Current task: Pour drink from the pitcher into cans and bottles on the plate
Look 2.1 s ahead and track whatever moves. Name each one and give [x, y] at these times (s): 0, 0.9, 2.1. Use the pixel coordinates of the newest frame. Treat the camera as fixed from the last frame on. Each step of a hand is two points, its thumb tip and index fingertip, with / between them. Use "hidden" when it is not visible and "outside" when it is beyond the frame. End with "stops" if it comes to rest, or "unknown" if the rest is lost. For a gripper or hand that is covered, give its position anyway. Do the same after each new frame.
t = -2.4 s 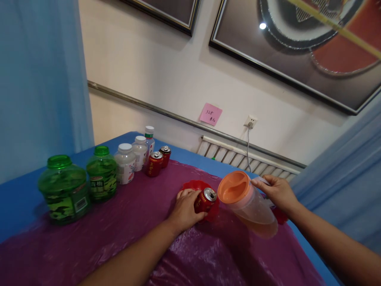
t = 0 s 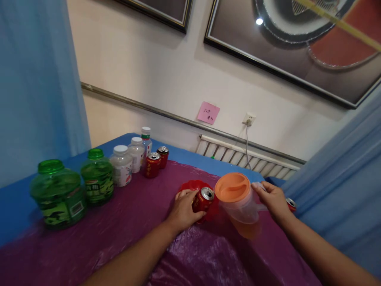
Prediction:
clear pitcher with orange lid: [239, 205] [242, 200] [245, 199]
red can with silver top: [203, 199] [210, 197] [239, 220]
left hand: [203, 214]/[201, 193] [201, 210]/[203, 189] [216, 231]/[220, 204]
right hand: [252, 184]/[263, 196] [272, 199]/[266, 203] [219, 234]/[234, 210]

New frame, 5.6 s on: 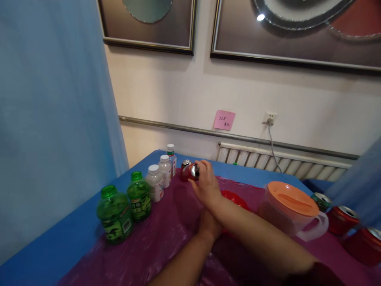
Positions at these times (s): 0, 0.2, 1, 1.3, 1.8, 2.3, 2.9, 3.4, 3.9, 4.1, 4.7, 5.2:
red can with silver top: [191, 172] [229, 187] [245, 202] [235, 200] [234, 200] [234, 202] [237, 205] stops
right hand: [192, 180]/[195, 163] [228, 197]/[233, 180] [260, 229]/[260, 200] [311, 237]/[322, 219] [321, 210]/[312, 218] [313, 199]/[317, 214] [299, 189]/[315, 202] [293, 186]/[311, 198] [289, 184]/[307, 196] [289, 184]/[306, 195] [290, 183]/[309, 195] [291, 183]/[311, 196]

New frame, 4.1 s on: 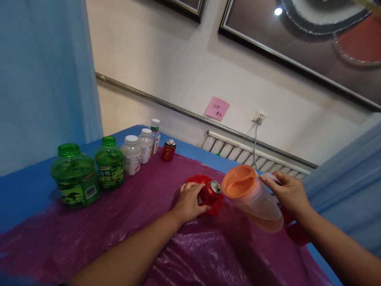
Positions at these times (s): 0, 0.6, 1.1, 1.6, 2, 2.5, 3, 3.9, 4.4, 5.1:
right hand: [260, 176]/[271, 188] [261, 176]/[274, 188] [262, 176]/[275, 188] [263, 176]/[278, 190] [263, 176]/[279, 190] [263, 176]/[277, 189] [262, 177]/[277, 190] [262, 177]/[277, 190] [261, 179]/[275, 191] [262, 178]/[269, 192]

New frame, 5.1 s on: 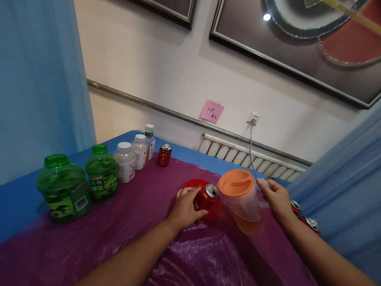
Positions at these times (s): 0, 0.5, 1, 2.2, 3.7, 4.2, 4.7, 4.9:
clear pitcher with orange lid: [242, 202] [240, 191] [243, 192] [247, 192] stops
red can with silver top: [206, 197] [203, 193] [201, 191] [276, 230] [318, 254] stops
left hand: [206, 214]/[203, 191] [203, 206]/[199, 186] [205, 203]/[198, 183] [211, 205]/[211, 189] [207, 202]/[208, 195] unknown
right hand: [258, 180]/[266, 194] [267, 183]/[266, 195] [273, 196]/[273, 197] [268, 234]/[278, 224] [316, 258]/[329, 258] [189, 199]/[189, 182] [153, 155]/[166, 146] [157, 156]/[166, 147]

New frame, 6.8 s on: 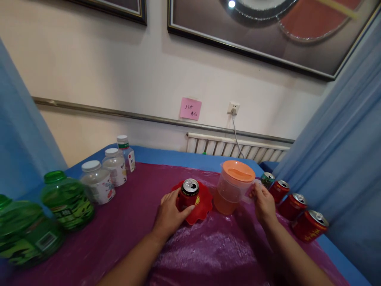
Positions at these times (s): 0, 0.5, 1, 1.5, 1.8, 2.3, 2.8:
clear pitcher with orange lid: [233, 188] [235, 193] [233, 201] [228, 198] stops
red can with black rim: [188, 195] [191, 198] [193, 198] stops
left hand: [191, 206]/[185, 188] [192, 209]/[187, 193] [194, 213]/[190, 194] [196, 215]/[191, 197] stops
right hand: [255, 183]/[253, 193] [254, 174]/[261, 187] [241, 176]/[253, 185] [234, 174]/[248, 182] stops

